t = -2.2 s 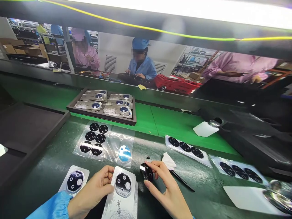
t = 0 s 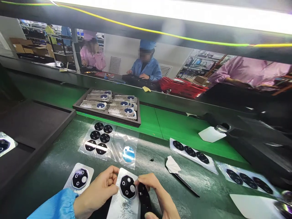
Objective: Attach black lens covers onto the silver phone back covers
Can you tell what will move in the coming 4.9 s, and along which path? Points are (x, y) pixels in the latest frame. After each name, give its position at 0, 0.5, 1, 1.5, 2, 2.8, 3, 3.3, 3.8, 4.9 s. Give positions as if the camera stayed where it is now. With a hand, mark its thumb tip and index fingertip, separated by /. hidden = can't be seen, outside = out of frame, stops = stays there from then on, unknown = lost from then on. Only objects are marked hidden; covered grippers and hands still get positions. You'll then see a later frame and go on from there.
silver phone back cover: (124, 202) (125, 201) (125, 200) (124, 201) (124, 202) (125, 204) (125, 204) (124, 204) (121, 204) (119, 209)
black lens cover: (144, 197) (156, 182) (154, 175) (152, 175) (132, 186) (130, 187) (130, 187) (130, 187) (128, 186) (126, 189)
left hand: (119, 191)/(123, 178) (119, 190)/(123, 178) (119, 189)/(124, 177) (119, 188)/(123, 176) (121, 190)/(124, 178) (123, 191)/(124, 180) (122, 192)/(124, 180) (123, 190)/(125, 180) (122, 182)/(126, 175) (123, 182)/(124, 180)
right hand: (150, 214)/(140, 183) (161, 193)/(150, 172) (155, 183)/(151, 167) (153, 181)/(151, 167) (137, 195)/(134, 176) (133, 197)/(130, 177) (133, 196)/(131, 177) (131, 197)/(131, 177) (126, 194)/(129, 178) (119, 200)/(128, 179)

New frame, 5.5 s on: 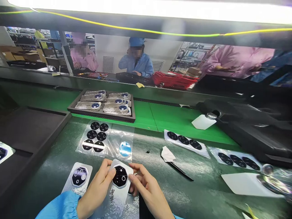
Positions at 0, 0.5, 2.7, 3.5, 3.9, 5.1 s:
silver phone back cover: (116, 193) (116, 194) outside outside stops
black lens cover: (120, 176) (120, 176) outside outside stops
silver phone back cover: (74, 189) (74, 189) (74, 189) (76, 196) (80, 197) (82, 202)
left hand: (117, 166)/(117, 169) (127, 184)/(120, 170) outside (75, 192)/(83, 167) (79, 198)/(83, 169) (70, 205)/(78, 172)
right hand: (130, 172)/(127, 166) (130, 172)/(127, 170) (139, 172)/(133, 171) (97, 149)/(99, 142) (96, 148)/(99, 142) (100, 154)/(94, 144)

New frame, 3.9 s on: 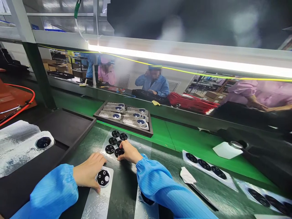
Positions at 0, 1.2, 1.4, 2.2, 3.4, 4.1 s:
silver phone back cover: (98, 196) (102, 200) (107, 200) (124, 194) (130, 189) (130, 191)
black lens cover: (119, 153) (118, 152) (121, 154) (148, 159) (154, 171) (153, 172)
left hand: (104, 193)/(107, 168) (101, 195)/(105, 168) (108, 190)/(108, 168) (124, 185)/(129, 170) (130, 175)/(133, 167) (129, 176)/(132, 166)
right hand: (117, 152)/(119, 148) (121, 158)/(117, 148) (122, 159)/(120, 150) (150, 164)/(149, 153) (155, 177)/(154, 163) (154, 177)/(153, 163)

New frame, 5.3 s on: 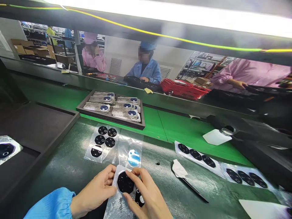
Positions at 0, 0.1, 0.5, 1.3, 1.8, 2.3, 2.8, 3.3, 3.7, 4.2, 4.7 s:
silver phone back cover: (118, 201) (118, 201) (118, 201) (118, 201) (118, 201) (117, 201) (114, 203) (113, 203) (113, 204) (111, 198) (111, 199)
black lens cover: (125, 182) (126, 182) (125, 182) (126, 182) (125, 183) (124, 182) (120, 185) (120, 184) (120, 184) (117, 178) (117, 179)
left hand: (118, 192)/(123, 178) (118, 191)/(123, 178) (118, 191)/(123, 178) (117, 193)/(125, 178) (118, 193)/(124, 178) (120, 185)/(125, 178) (118, 178)/(119, 181) (117, 175)/(118, 181) (117, 175)/(119, 180) (114, 168)/(116, 174) (124, 187)/(119, 174)
right hand: (130, 191)/(125, 172) (130, 191)/(125, 172) (130, 191)/(125, 173) (131, 191)/(125, 173) (131, 191)/(125, 172) (128, 192)/(123, 174) (123, 194)/(119, 174) (121, 195)/(118, 176) (118, 195)/(119, 174) (130, 175)/(126, 165) (129, 178)/(125, 170)

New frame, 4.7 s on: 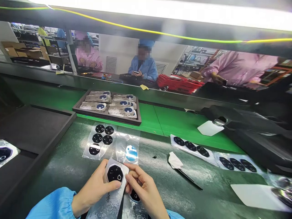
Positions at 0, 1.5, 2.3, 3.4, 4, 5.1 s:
silver phone back cover: (109, 194) (116, 198) (117, 209) (114, 197) (117, 199) outside
black lens cover: (115, 175) (120, 177) (119, 191) (118, 175) (120, 176) outside
left hand: (121, 181)/(117, 169) (122, 185)/(122, 173) (123, 176)/(112, 182) (118, 183)/(117, 172) (116, 171)/(109, 176) outside
right hand: (126, 172)/(122, 166) (125, 173)/(122, 169) (123, 175)/(125, 185) (121, 177)/(116, 167) (125, 173)/(117, 170) unknown

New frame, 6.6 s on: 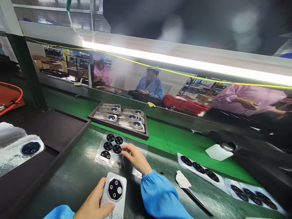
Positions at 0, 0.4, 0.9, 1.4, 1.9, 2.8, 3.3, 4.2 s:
silver phone back cover: (113, 204) (112, 203) (110, 202) (111, 202) (116, 202) (138, 200) stops
black lens cover: (117, 149) (117, 149) (117, 150) (117, 149) (128, 154) (161, 180) stops
left hand: (114, 205)/(116, 184) (109, 206)/(113, 187) (111, 201)/(112, 184) (112, 201)/(112, 183) (115, 198)/(119, 185) (141, 199)/(142, 183) stops
right hand: (121, 152)/(120, 151) (116, 148)/(118, 146) (116, 147)/(118, 144) (118, 155)/(116, 146) (128, 159)/(128, 150) (160, 184)/(160, 174) stops

